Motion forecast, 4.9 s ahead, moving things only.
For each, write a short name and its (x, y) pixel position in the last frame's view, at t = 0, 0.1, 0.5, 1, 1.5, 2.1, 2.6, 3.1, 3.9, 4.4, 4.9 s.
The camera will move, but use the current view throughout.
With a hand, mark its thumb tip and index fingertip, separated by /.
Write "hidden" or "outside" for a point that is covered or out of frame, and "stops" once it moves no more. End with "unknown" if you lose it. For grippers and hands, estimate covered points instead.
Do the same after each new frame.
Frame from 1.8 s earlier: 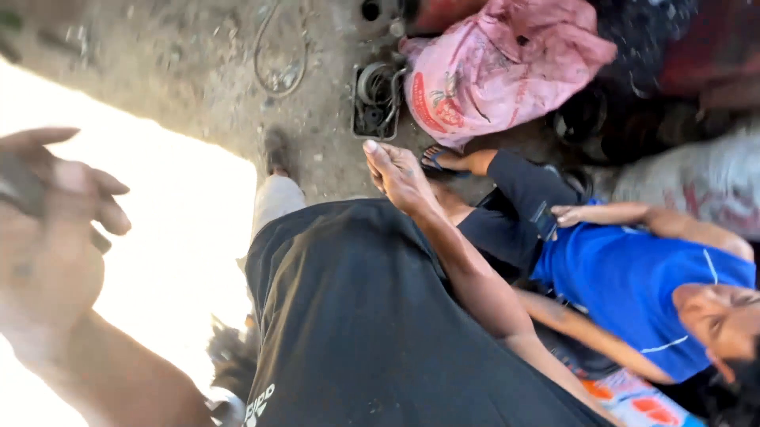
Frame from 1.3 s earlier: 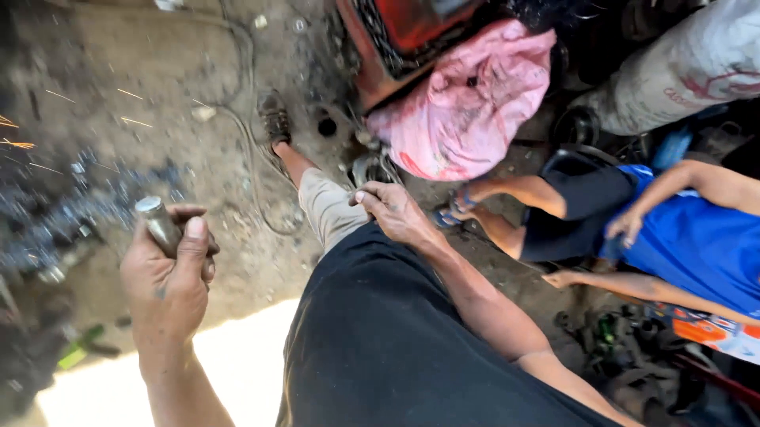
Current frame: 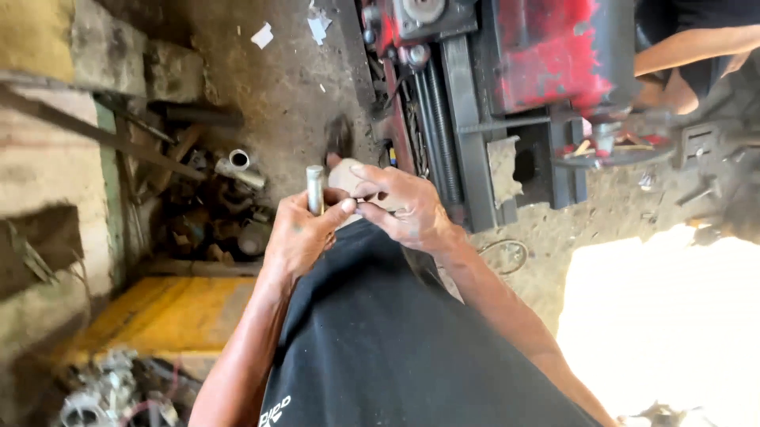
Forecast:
steel rod punch: (316, 192) (313, 139) outside outside outside outside outside outside outside outside outside
left hand: (354, 203)/(348, 199) (348, 152)/(343, 150) outside outside outside outside outside outside outside outside outside
right hand: (359, 205)/(356, 170) (350, 153)/(346, 117) outside outside outside outside outside outside outside outside outside

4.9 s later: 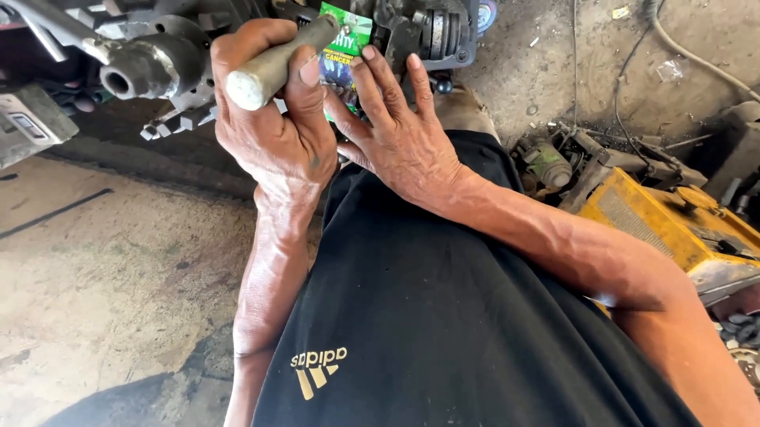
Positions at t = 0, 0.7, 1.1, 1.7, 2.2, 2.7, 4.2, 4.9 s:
steel rod punch: (283, 61) (280, 70) (290, 54) (308, 38) (335, 32) (294, 121) (327, 118) (323, 121)
green cigarette pack card: (341, 55) (341, 60) (343, 54) (348, 44) (356, 38) (336, 60) (315, 95) (310, 99)
left hand: (304, 61)/(286, 34) (306, 62)/(293, 45) (314, 61)/(296, 33) (317, 36)/(290, 1) (344, 40)/(325, 16) (316, 108)/(301, 103) (342, 123)/(319, 110) (341, 120)/(325, 109)
right hand: (320, 135)/(319, 88) (325, 131)/(321, 90) (323, 138)/(320, 91) (332, 138)/(330, 94) (330, 138)/(325, 92) (342, 128)/(323, 95) (315, 102)/(318, 103) (316, 110)/(307, 98)

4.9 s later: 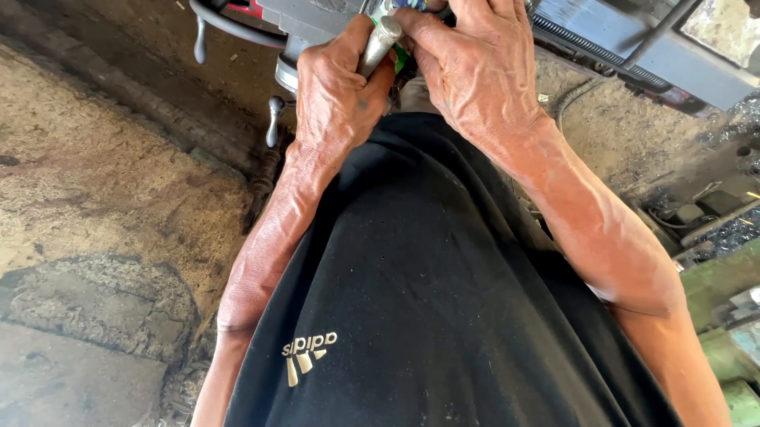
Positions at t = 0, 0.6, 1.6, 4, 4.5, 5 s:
steel rod punch: (378, 47) (370, 41) (329, 61) (369, 57) (381, 45) (375, 46)
left hand: (396, 57)/(387, 36) (399, 61)/(368, 5) (381, 62)/(353, 78) (403, 61)/(378, 30) (415, 42)/(390, 18) (404, 44)/(383, 18)

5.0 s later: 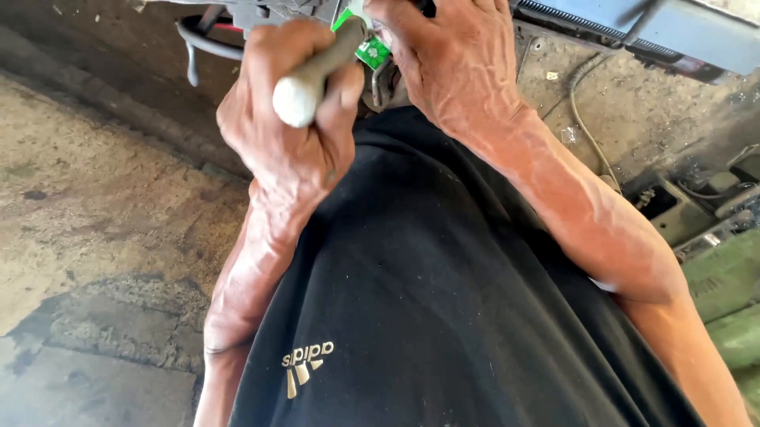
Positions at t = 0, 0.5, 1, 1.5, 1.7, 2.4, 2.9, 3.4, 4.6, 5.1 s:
steel rod punch: (321, 71) (345, 61) (338, 61) (333, 90) (331, 76) (367, 52) (209, 149) (364, 157) (437, 148) (335, 122)
green cigarette pack card: (366, 26) (361, 18) (361, 14) (360, 20) (360, 23) (358, 8) (372, 9) outside stops
left hand: (347, 67)/(327, 41) (374, 67)/(349, 42) (379, 63)/(352, 33) (376, 81)/(349, 44) (367, 79)/(346, 49) (366, 60)/(359, 31) (242, 121)/(244, 141) (406, 156)/(397, 155) (464, 152)/(449, 158) (356, 123)/(340, 132)

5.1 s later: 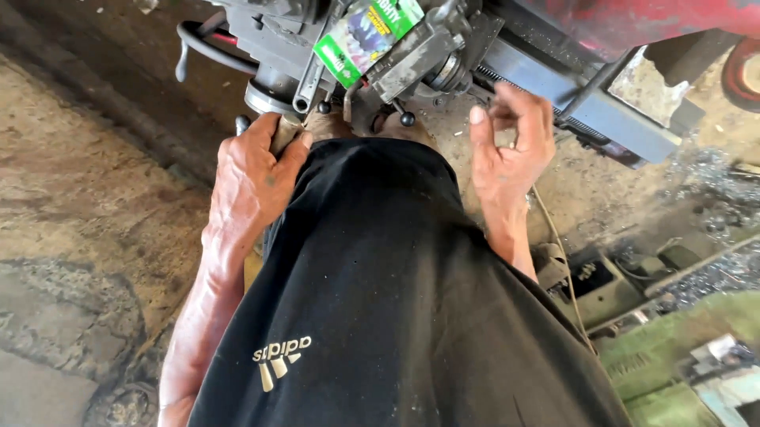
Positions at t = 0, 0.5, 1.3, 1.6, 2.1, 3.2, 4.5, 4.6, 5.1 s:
steel rod punch: (285, 134) (243, 127) (325, 47) (351, 36) (345, 40) (344, 35) (364, 33) (366, 31) (372, 15)
left hand: (304, 138)/(289, 144) (269, 125)/(265, 111) (348, 70)/(336, 24) (365, 59)/(357, 13) (365, 54)/(359, 14) (366, 55)/(358, 14) (385, 43)/(376, 14) (387, 43)/(376, 16) (396, 35)/(382, 10)
right hand: (483, 108)/(497, 88) (358, 60)/(398, 13) (356, 51)/(398, 18) (366, 47)/(396, 19) (358, 45)/(397, 16) (354, 44)/(396, 18) (352, 42)/(396, 21) (357, 43)/(399, 23) (365, 41)/(401, 23)

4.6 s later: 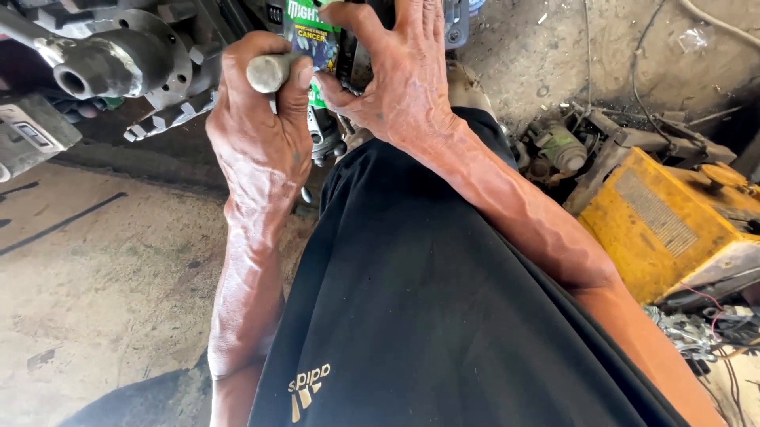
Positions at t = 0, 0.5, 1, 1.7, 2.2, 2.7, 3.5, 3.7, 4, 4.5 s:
steel rod punch: (275, 71) (268, 55) (275, 66) (285, 95) (290, 99) (283, 84) (213, 183) (258, 143) (269, 119) (266, 133)
green cigarette pack card: (312, 45) (314, 44) (310, 40) (311, 38) (309, 39) (310, 36) (297, 51) (295, 54) (294, 57) (292, 63)
left hand: (301, 66)/(276, 49) (302, 53)/(275, 40) (309, 65)/(283, 44) (311, 99)/(289, 69) (316, 99)/(293, 70) (309, 91)/(284, 58) (225, 181)/(237, 176) (270, 132)/(287, 140) (287, 107)/(296, 111) (279, 119)/(287, 124)
right hand: (308, 62)/(330, 12) (315, 53)/(329, 12) (315, 59)/(329, 11) (312, 60)/(325, 11) (307, 68)/(322, 13) (306, 75)/(322, 13) (328, 52)/outside unknown

